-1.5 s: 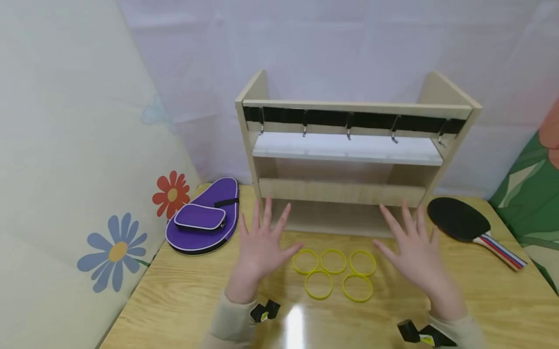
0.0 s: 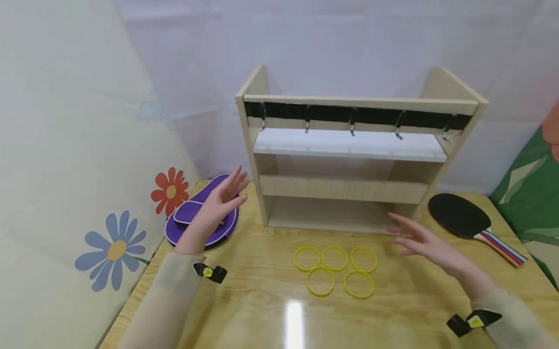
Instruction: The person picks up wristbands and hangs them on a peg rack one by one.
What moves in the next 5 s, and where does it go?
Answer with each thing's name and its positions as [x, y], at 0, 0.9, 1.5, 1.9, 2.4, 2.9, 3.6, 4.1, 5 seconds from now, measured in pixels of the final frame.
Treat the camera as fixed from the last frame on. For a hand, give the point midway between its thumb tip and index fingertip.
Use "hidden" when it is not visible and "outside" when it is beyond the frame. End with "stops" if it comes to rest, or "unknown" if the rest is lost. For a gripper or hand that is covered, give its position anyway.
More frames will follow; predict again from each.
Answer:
yellow silicone wristband: [364, 259] [364, 259] [364, 259] [364, 259] [364, 258] [365, 254] [365, 226] [357, 213] [319, 190]
left hand: [227, 179] [246, 165] stops
right hand: [374, 224] [359, 238] [352, 243] [350, 248] [350, 249] [353, 243] [354, 217] [351, 205] [316, 187]

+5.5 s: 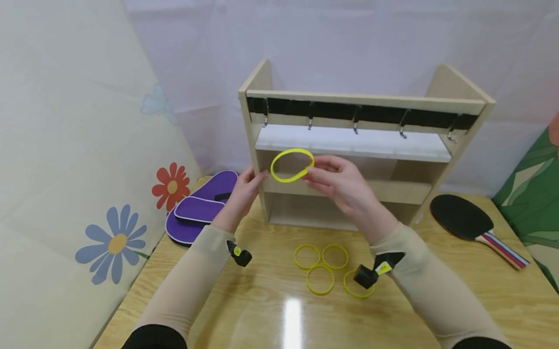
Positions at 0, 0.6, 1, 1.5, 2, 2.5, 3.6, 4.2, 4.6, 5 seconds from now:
yellow silicone wristband: [293, 166] [273, 138] [270, 137] [270, 140] stops
right hand: [291, 166] [270, 148] [268, 144] [266, 149] [265, 151] [274, 163] [327, 224] [344, 248] [351, 259] [348, 268]

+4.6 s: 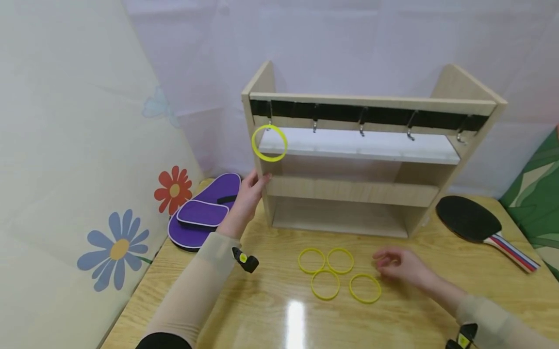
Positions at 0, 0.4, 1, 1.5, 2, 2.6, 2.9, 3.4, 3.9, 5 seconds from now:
yellow silicone wristband: [365, 288] [365, 288] [365, 288] [365, 288] [372, 288] [367, 267] [363, 255] [356, 237] [343, 214] [319, 152]
right hand: [356, 263] [353, 271] [352, 276] [352, 277] [356, 270] [356, 257] [351, 247] [350, 229] [338, 209] [316, 157]

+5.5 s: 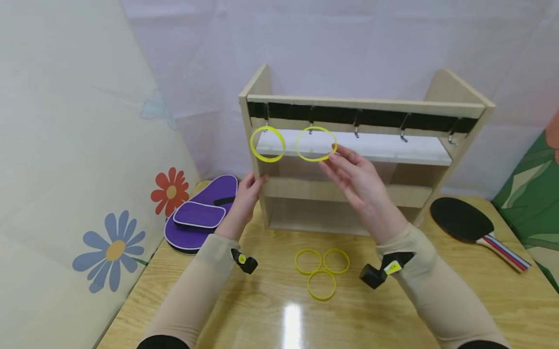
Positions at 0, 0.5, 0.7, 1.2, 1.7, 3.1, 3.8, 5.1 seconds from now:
right hand: [314, 152] [309, 156] [307, 156] [306, 160] [318, 183] [330, 245] [326, 255] [332, 252]

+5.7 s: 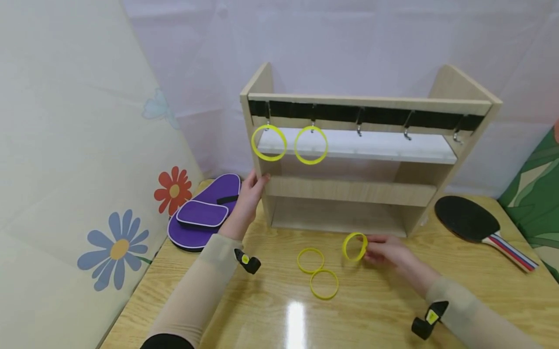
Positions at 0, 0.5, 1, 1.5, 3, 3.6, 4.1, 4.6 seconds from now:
yellow silicone wristband: [355, 247] [358, 233] [364, 212] [368, 190] [360, 146] stops
right hand: [341, 243] [348, 231] [357, 214] [358, 194] [349, 155] [344, 160] [343, 169] [335, 196]

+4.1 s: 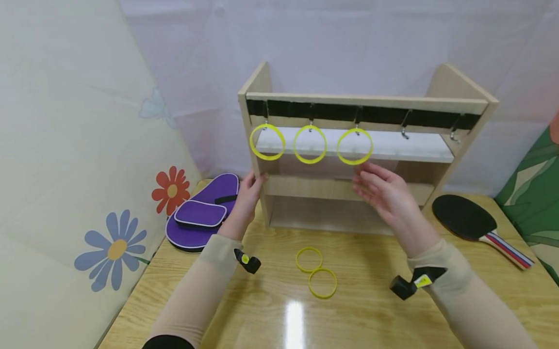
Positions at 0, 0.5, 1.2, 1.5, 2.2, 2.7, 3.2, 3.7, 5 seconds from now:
yellow silicone wristband: [322, 283] [322, 283] [322, 283] [322, 283] [322, 283] [322, 283] [323, 283] [325, 282] [359, 251]
right hand: [341, 168] [333, 195] [323, 230] [320, 245] [316, 261] [313, 269] [313, 271] [316, 271] [353, 244]

